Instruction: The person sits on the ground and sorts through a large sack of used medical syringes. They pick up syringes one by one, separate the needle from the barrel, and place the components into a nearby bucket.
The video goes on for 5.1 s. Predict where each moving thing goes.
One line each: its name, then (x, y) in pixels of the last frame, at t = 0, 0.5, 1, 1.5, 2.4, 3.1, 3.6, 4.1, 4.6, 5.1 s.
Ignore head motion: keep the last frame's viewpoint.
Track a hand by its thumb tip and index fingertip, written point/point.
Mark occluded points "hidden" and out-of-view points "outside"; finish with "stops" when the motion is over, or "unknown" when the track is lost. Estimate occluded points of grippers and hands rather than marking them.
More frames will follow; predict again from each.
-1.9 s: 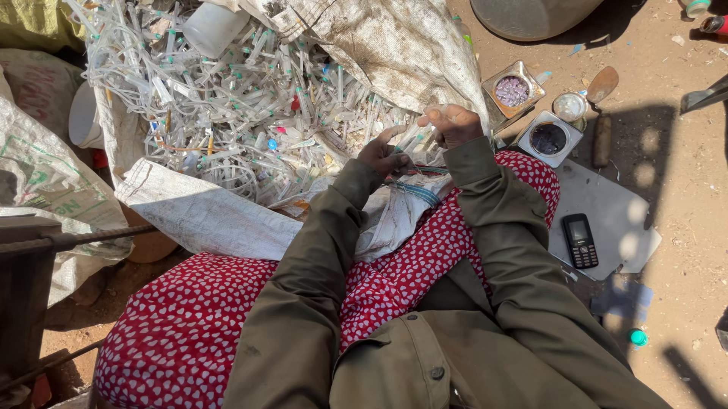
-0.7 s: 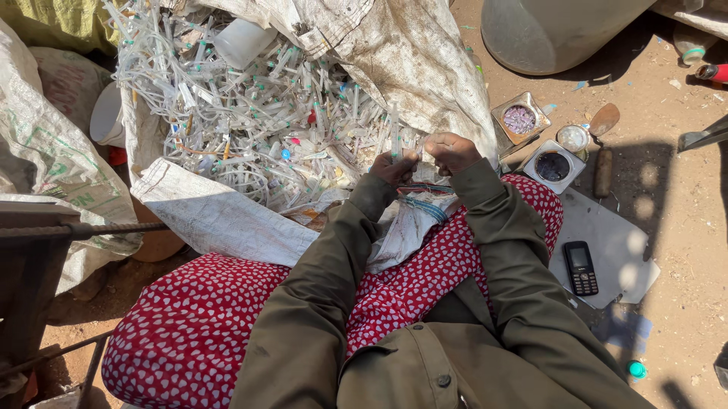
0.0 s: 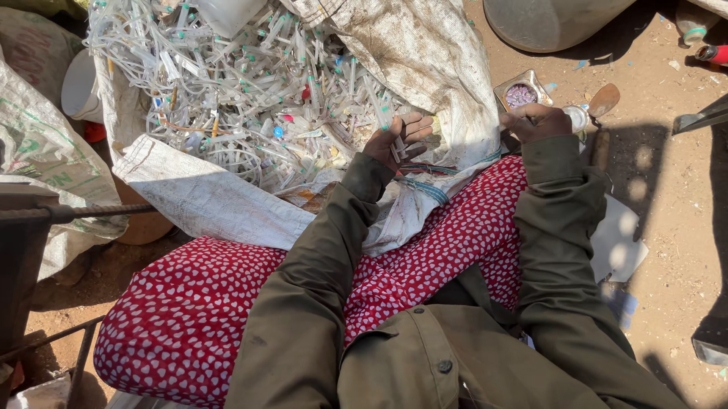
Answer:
clear syringe with green tip: (383, 117) (394, 113) (421, 123) hidden hidden hidden hidden hidden hidden hidden
bunch of clear syringes: hidden hidden hidden hidden (462, 118) (454, 118) (443, 123) (420, 127) (433, 118) (463, 96)
left hand: (397, 121)/(419, 116) (403, 134)/(419, 116) (412, 132)/(423, 135) (382, 117)/(391, 116) (371, 125)/(376, 131) (381, 143)/(373, 138) (386, 146)/(374, 144) (416, 152)/(419, 152) (399, 144)/(404, 145) (415, 152)/(415, 159)
right hand: (503, 122)/(510, 123) (403, 151)/(406, 150) (409, 143)/(406, 135) outside (448, 125)/(451, 108) (440, 121)/(445, 105) (432, 129)/(435, 115) (412, 137)/(421, 127) (428, 114)/(421, 115) (449, 102)/(448, 96)

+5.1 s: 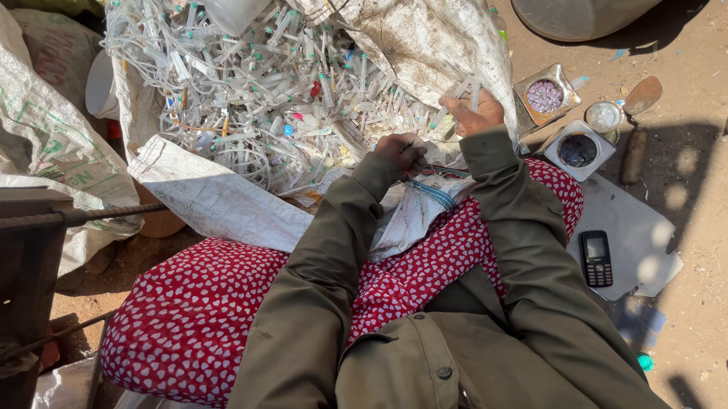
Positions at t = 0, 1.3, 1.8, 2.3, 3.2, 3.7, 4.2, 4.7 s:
bunch of clear syringes: (470, 92) (451, 118) (649, 84) (587, 91) (477, 102) (450, 110) (463, 105) (579, 79)
left hand: (423, 149)/(424, 156) (432, 151)/(436, 117) (431, 158)/(436, 128) (402, 126)/(414, 128) (401, 152)/(400, 141) (415, 128)/(417, 127) (424, 142)/(430, 152) (400, 139)/(403, 146)
right hand: (454, 99)/(454, 92) (434, 135)/(438, 129) (610, 71)/(618, 75) (556, 107)/(566, 104) (458, 103)/(458, 107) (430, 117)/(432, 111) (441, 114)/(446, 114) (575, 63)/(564, 71)

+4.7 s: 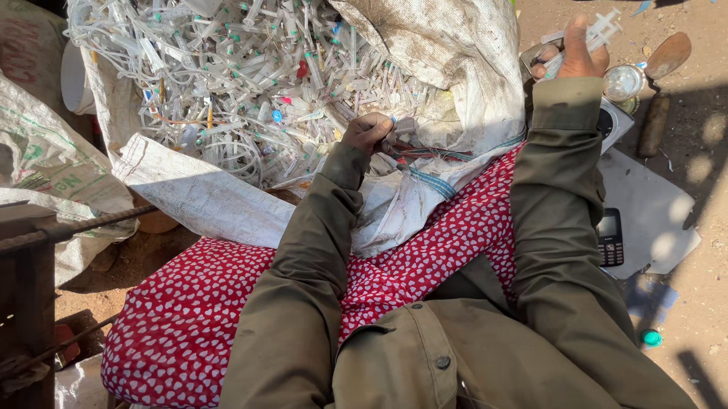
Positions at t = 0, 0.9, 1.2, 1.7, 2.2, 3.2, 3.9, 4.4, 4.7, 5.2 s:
bunch of clear syringes: (585, 42) (641, 100) (528, 78) (507, 59) (448, 84) hidden (644, 119) (591, 81) (591, 83) (578, 44)
left hand: (390, 119)/(393, 126) (418, 94)/(411, 98) (407, 130)/(400, 126) (387, 96)/(383, 97) (422, 114)/(412, 99) (395, 105)/(391, 102) (382, 100)/(375, 95) (381, 95)/(375, 84) (379, 98)/(373, 86) (363, 100)/(358, 97)
right hand: (580, 23)/(567, 33) (664, 86)/(637, 89) (516, 70)/(513, 73) (485, 59)/(483, 63) (430, 93)/(432, 89) (600, 120)/(619, 126) (612, 122)/(632, 125) (565, 108)/(590, 96) (555, 106)/(582, 96) (544, 57)/(550, 51)

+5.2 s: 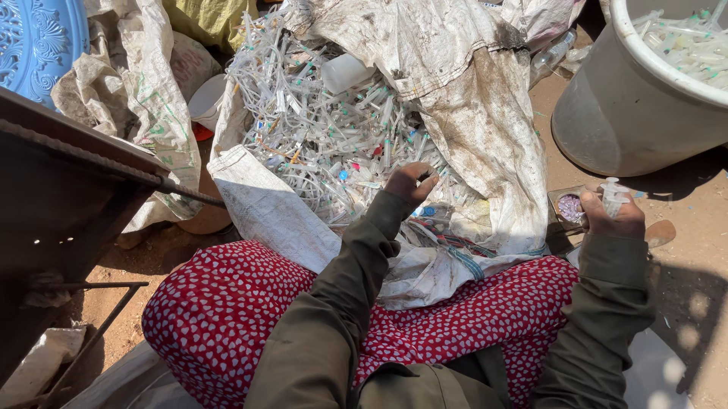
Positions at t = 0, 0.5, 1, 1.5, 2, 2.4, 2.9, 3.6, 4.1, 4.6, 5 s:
bunch of clear syringes: (612, 198) (538, 202) (581, 192) (608, 189) (587, 192) (560, 196) (497, 195) (514, 196) (507, 194) (569, 201) (492, 198)
clear syringe with green tip: hidden hidden hidden hidden hidden hidden (435, 181) (463, 198) (456, 192) (445, 181) (452, 186)
left hand: (435, 181)/(431, 178) (410, 180)/(407, 177) (434, 186)/(433, 179) (459, 212)/(461, 187) (458, 208)/(454, 194) (430, 194)/(423, 179) (432, 197)/(436, 189) (458, 207)/(455, 207) (465, 202)/(461, 197) (456, 192)/(447, 192) (462, 196)/(459, 203)
right hand: (585, 198)/(589, 196) (515, 201)/(532, 195) (560, 185)/(566, 191) (591, 177)/(592, 192) (565, 179)/(577, 178) (542, 185)/(540, 188) (478, 196)/(475, 190) (491, 190)/(495, 186) (487, 189)/(484, 190) (558, 178)/(548, 178) (471, 198)/(466, 197)

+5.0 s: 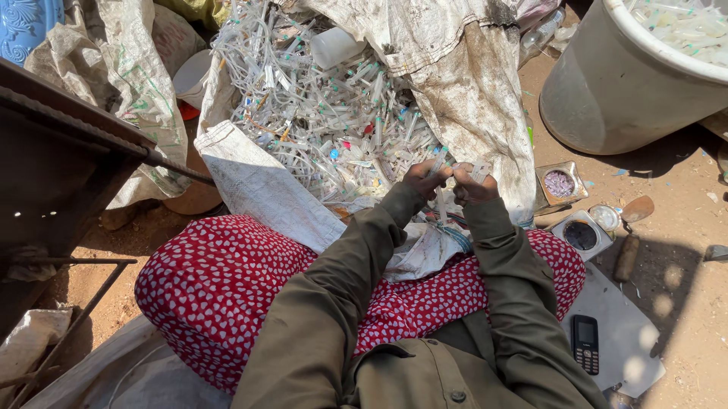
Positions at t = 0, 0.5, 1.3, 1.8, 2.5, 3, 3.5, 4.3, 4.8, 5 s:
bunch of clear syringes: (478, 173) (628, 206) (661, 60) hidden hidden hidden hidden hidden hidden hidden
clear syringe with green tip: (438, 162) (404, 147) (402, 143) (422, 154) (423, 152) (473, 158) (505, 158) (467, 168) (477, 175) (477, 173)
left hand: (447, 172)/(445, 179) (417, 149)/(418, 155) (411, 138)/(419, 143) (431, 153)/(444, 152) (431, 160)/(440, 155) (407, 148)/(420, 151) (421, 194)/(419, 192) (428, 182)/(430, 180) (418, 181)/(415, 176) (414, 181)/(411, 179)
right hand: (457, 173)/(452, 173) (602, 210)/(611, 208) (639, 87)/(658, 73) (433, 177)/(444, 162) (474, 171)/(471, 165) (479, 171)/(480, 164) (493, 140)/(512, 115) (474, 155)/(473, 148) (482, 161)/(480, 156) (477, 159)/(476, 154)

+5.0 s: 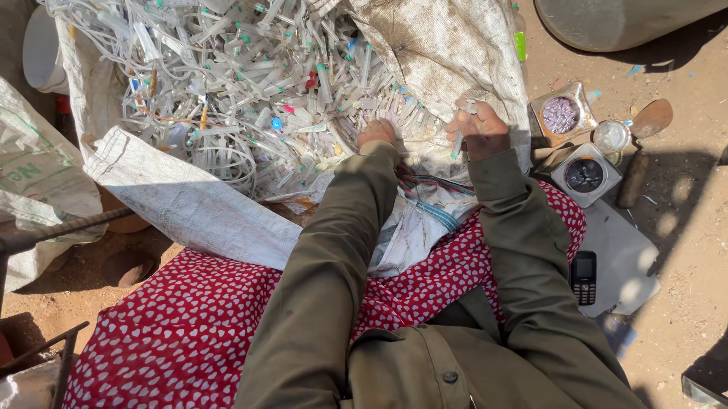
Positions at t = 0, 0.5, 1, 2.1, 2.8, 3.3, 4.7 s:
clear syringe with green tip: (462, 132) (461, 120) (452, 130) (511, 145) (473, 160) (488, 158) hidden
left hand: (387, 127)/(384, 125) (396, 131)/(392, 130) (423, 155)/(421, 167) (434, 172)/(428, 186) (441, 171)/(433, 189) (444, 173)/(443, 184) (418, 140)/(420, 153)
right hand: (461, 115)/(458, 104) (446, 119)/(450, 115) (437, 137)/(440, 133) (493, 143)/(499, 144) (451, 157)/(457, 159) (471, 151)/(473, 159) (427, 169)/(417, 174)

